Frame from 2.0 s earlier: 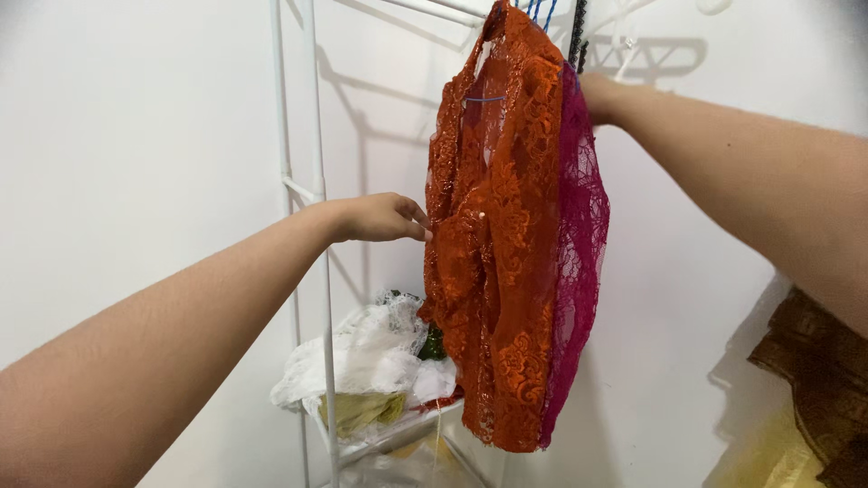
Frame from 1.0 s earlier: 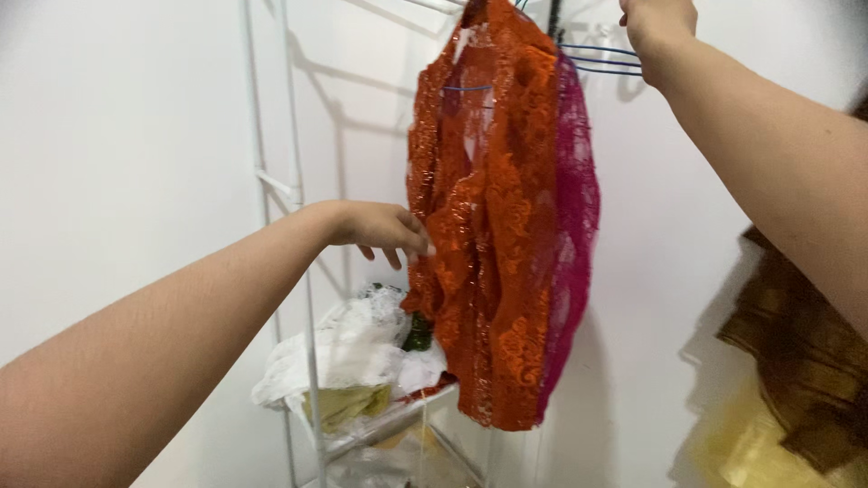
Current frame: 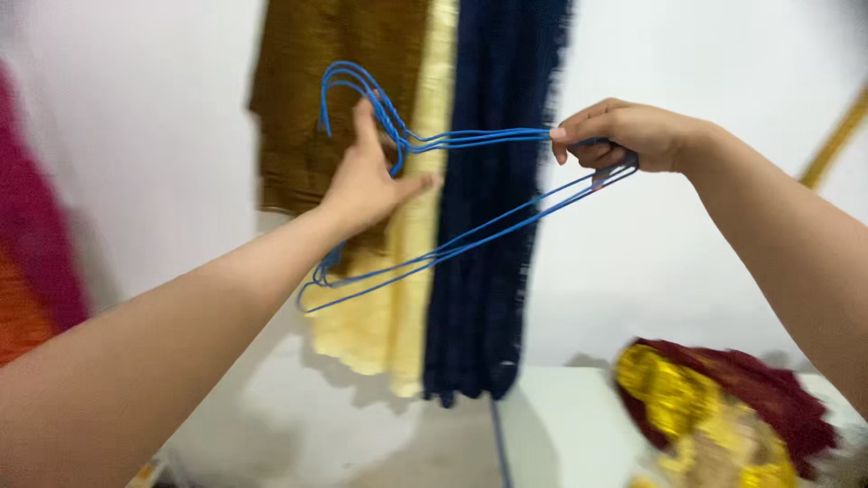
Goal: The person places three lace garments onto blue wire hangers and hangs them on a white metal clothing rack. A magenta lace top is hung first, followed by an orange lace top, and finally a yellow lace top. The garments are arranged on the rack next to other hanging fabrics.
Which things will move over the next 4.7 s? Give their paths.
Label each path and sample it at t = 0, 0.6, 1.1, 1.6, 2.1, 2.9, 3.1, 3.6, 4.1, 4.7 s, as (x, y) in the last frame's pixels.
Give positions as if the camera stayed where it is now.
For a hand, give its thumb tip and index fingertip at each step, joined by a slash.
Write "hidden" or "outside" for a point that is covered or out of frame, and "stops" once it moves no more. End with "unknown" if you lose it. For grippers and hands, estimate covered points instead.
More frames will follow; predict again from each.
blue wire hanger: (441, 197) (579, 307) (580, 406) (601, 431) (598, 462) (593, 464) (623, 468) outside outside (818, 429)
pair of blue wire hangers: (437, 201) (615, 288) (595, 381) (573, 394) (551, 394) (545, 375) (546, 371) (549, 379) (554, 394) (517, 358)
left hand: (430, 177)/(365, 97) (569, 266)/(584, 267) (584, 361)/(591, 346) (560, 398)/(556, 357) (548, 388)/(537, 386) (552, 356)/(532, 358) (541, 354)/(516, 353) (540, 363)/(514, 363) (512, 368)/(519, 363) (469, 337)/(472, 332)
right hand: (553, 133)/(565, 164) (673, 292)/(663, 295) (620, 391)/(613, 405) (631, 404)/(630, 408) (661, 428)/(646, 411) (647, 397)/(659, 406) (675, 361)/(680, 370) (814, 456)/(817, 481) outside outside

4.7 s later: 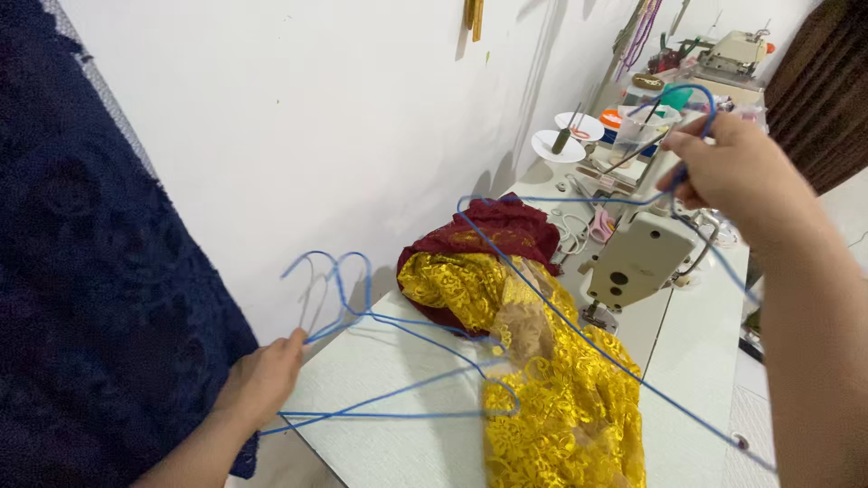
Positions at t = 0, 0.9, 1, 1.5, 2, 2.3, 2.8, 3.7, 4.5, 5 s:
blue wire hanger: (631, 278) (495, 296) (471, 294) (451, 319) (451, 266) (432, 295) (444, 352) (471, 302) (507, 248) (684, 256)
pair of blue wire hangers: (373, 373) (397, 373) (391, 377) outside stops
yellow lace top: (542, 366) (542, 366) (542, 366) (542, 366) (556, 364) (553, 344) (566, 297) (567, 239) (480, 294) (462, 278)
left hand: (299, 352)/(299, 341) (350, 349)/(354, 330) (355, 355)/(362, 323) (391, 269)/(367, 227) (408, 223)/(407, 220) (403, 249)/(401, 248) (404, 325)/(392, 334) (428, 284)/(428, 284) (442, 150)/(435, 176) (445, 92)/(450, 102)
right hand: (674, 141)/(670, 154) (504, 167)/(504, 179) (488, 177)/(488, 188) (466, 204)/(461, 218) (518, 280)/(552, 283) (550, 273)/(560, 252) (619, 185)/(592, 168) outside/(605, 12) (534, 155)/(496, 197) (693, 127)/(694, 164)

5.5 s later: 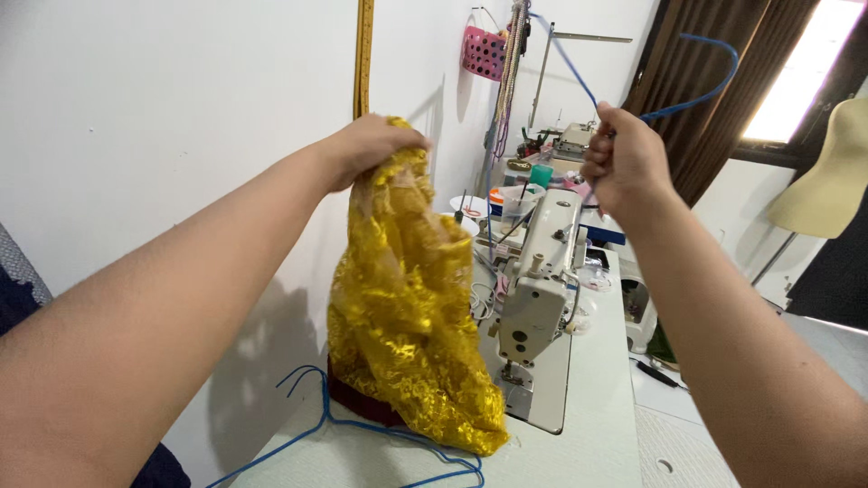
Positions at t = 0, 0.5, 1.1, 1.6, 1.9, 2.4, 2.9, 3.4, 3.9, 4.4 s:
blue wire hanger: (556, 142) (491, 188) (566, 140) (586, 176) (597, 189) (561, 197) (507, 162) (476, 230) (460, 203) (472, 120)
yellow lace top: (407, 305) (402, 297) (431, 306) (407, 273) (403, 267) (395, 287) (361, 308) (380, 296) (373, 297) (366, 260)
left hand: (425, 143)/(421, 155) (467, 100)/(462, 103) (350, 193)/(348, 189) (330, 70)/(321, 75) (344, 54)/(341, 70) (374, 106)/(361, 115) (331, 96)/(335, 113) (417, 61)/(411, 91) (398, 127)/(388, 123) (373, 38)/(366, 29)
right hand: (603, 106)/(610, 125) (456, 178)/(464, 179) (573, 101)/(564, 101) (584, 119)/(588, 118) (580, 122)/(581, 139) (569, 145)/(562, 154) (550, 90)/(533, 112) (468, 155)/(461, 179) (471, 124)/(450, 142) (494, 182)/(458, 189)

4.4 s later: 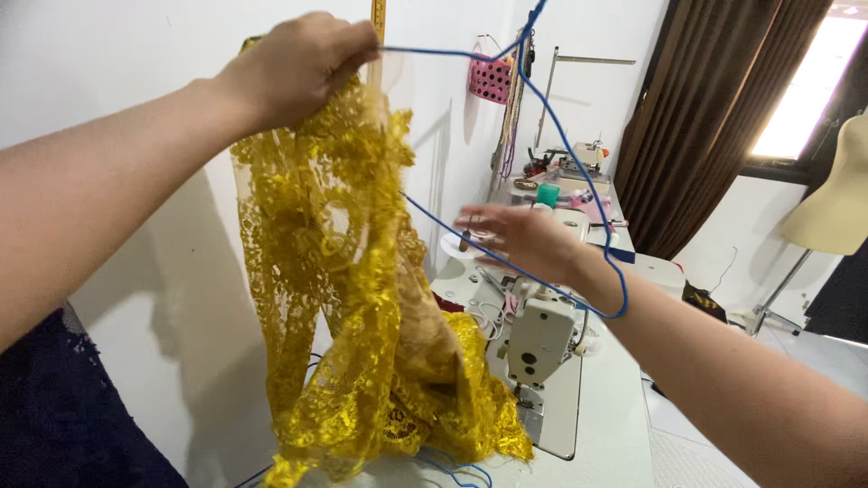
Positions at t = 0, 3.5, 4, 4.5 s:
blue wire hanger: (468, 142) (441, 88) (427, 68) (450, 63)
yellow lace top: (359, 285) (439, 239) (422, 232) (434, 231)
left hand: (370, 63)/(364, 54) (395, 38)/(391, 30) unknown
right hand: (489, 204)/(454, 209) (595, 46)/(579, 40) (599, 47)/(585, 54) (612, 10)/(590, 28)

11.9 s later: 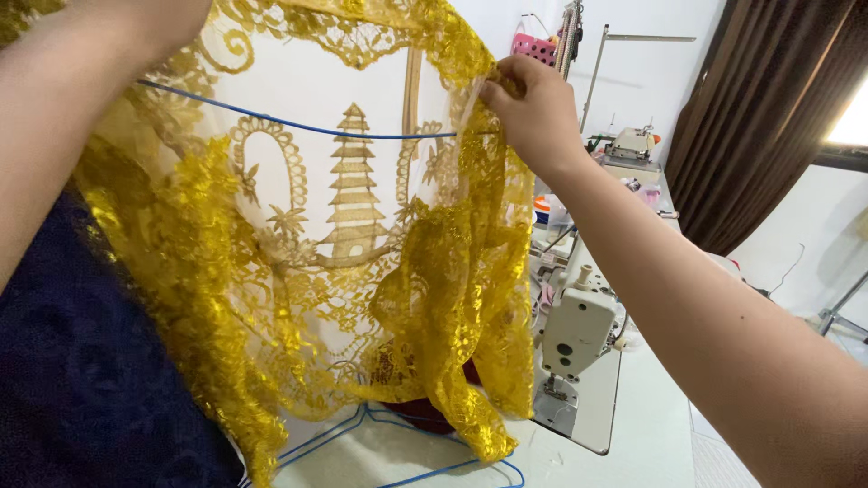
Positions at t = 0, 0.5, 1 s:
blue wire hanger: (312, 61) (341, 86) (402, 59)
yellow lace top: (339, 224) (356, 236) (388, 223)
right hand: (488, 88)/(499, 76) (499, 53)/(494, 39) (566, 29)/(554, 21)

